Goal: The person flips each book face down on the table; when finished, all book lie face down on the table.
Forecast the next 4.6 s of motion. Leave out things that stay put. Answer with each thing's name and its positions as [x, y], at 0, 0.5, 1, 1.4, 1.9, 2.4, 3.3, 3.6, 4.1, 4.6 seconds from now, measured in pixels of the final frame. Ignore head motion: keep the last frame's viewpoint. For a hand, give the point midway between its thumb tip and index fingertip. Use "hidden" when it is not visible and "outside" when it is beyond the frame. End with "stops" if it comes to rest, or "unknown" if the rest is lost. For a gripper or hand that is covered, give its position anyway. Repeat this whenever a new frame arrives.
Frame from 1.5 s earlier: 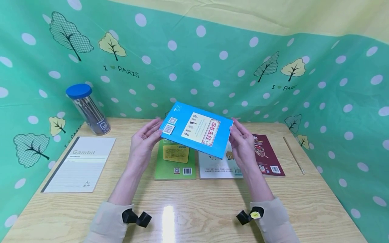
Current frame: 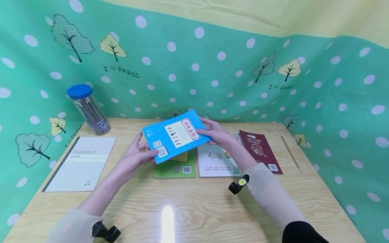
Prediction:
blue book: [177, 136] [155, 143] [143, 147] [137, 146] [133, 149] [134, 153] stops
left hand: [145, 142] [127, 147] [116, 152] [109, 156] [105, 161] [107, 164] [110, 165] [112, 166] [112, 150] [113, 139]
right hand: [195, 123] [173, 124] [157, 126] [152, 128] [144, 133] [144, 137] [145, 138] [145, 139] [159, 131] [194, 127]

